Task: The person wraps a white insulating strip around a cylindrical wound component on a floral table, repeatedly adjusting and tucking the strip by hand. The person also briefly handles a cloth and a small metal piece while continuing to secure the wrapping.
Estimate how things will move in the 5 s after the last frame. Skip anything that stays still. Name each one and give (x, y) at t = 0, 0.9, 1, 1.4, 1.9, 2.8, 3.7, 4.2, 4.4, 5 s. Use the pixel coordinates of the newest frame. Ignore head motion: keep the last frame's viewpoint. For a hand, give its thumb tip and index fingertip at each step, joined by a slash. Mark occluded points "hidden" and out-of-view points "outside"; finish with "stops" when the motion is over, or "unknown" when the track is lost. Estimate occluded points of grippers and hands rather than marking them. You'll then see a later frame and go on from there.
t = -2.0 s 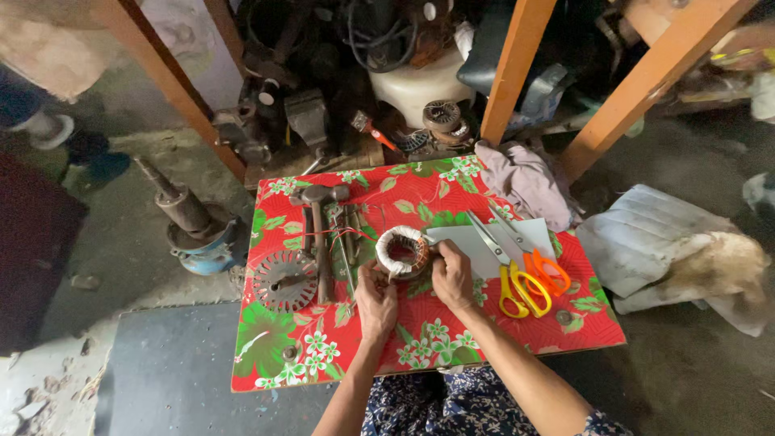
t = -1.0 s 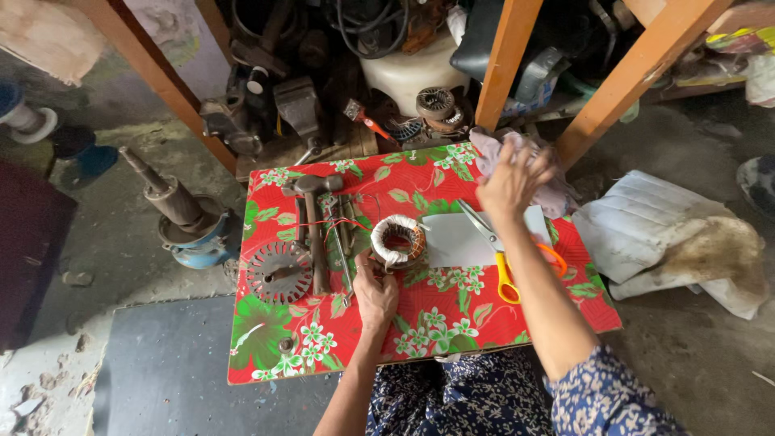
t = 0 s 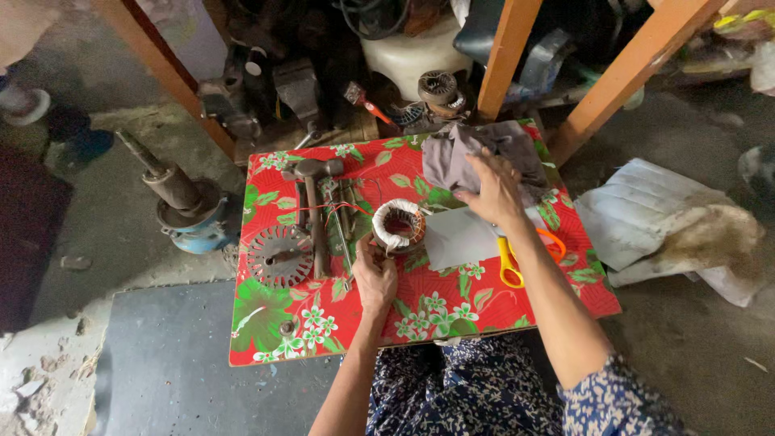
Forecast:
white insulating strip: (383, 226) (391, 240) (398, 243) (403, 247) (394, 244) (408, 218) (397, 243) stops
left hand: (383, 261)/(374, 233) (398, 251)/(400, 256) (410, 255)/(413, 265) (411, 256)/(417, 263) (394, 258)/(401, 266) (396, 261)/(378, 247) (434, 248)/(370, 203) (424, 241)/(373, 203) stops
right hand: (464, 194)/(473, 156) (417, 249)/(422, 212) (410, 250)/(416, 214) (410, 249)/(416, 219) (401, 255)/(418, 215) (406, 220)/(407, 223) (462, 182)/(429, 182) (440, 175)/(396, 183) (440, 175)/(396, 183) (470, 189)/(426, 188)

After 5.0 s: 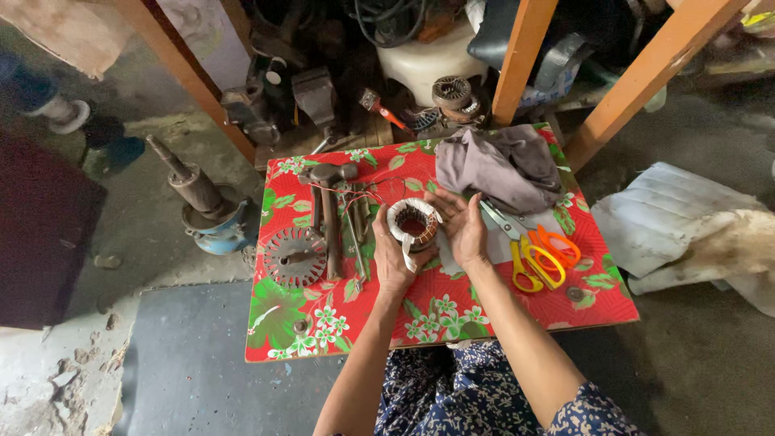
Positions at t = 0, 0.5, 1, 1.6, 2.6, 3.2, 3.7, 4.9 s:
white insulating strip: (406, 245) (384, 234) (378, 224) (385, 229) (394, 242) stops
left hand: (437, 249)/(381, 207) (425, 245)/(389, 213) (420, 241)/(393, 215) (420, 243)/(389, 207) (431, 249)/(397, 214) stops
right hand: (480, 194)/(437, 192) (450, 207)/(432, 201) (417, 239)/(433, 207) (412, 247)/(425, 217) (441, 218)/(443, 218) stops

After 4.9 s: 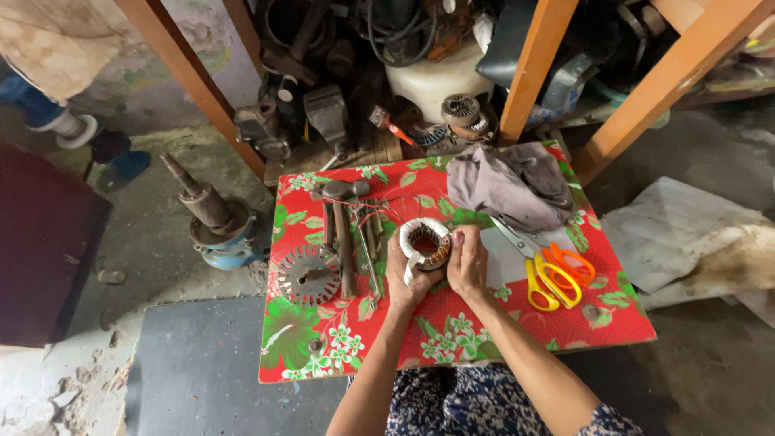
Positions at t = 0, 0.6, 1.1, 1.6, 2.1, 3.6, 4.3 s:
white insulating strip: (412, 257) (407, 253) (409, 255) (413, 257) (414, 256) (425, 231) (425, 233)
left hand: (447, 263)/(414, 227) (443, 262)/(412, 225) (445, 263)/(414, 227) (446, 265)/(397, 223) (402, 276)/(406, 247) (426, 241)/(420, 235) (436, 282)/(397, 213)
right hand: (456, 232)/(456, 231) (454, 230)/(453, 229) (455, 232)/(455, 232) (455, 233)/(456, 227) (432, 263)/(434, 241) (413, 261)/(421, 252) (418, 244)/(419, 244)

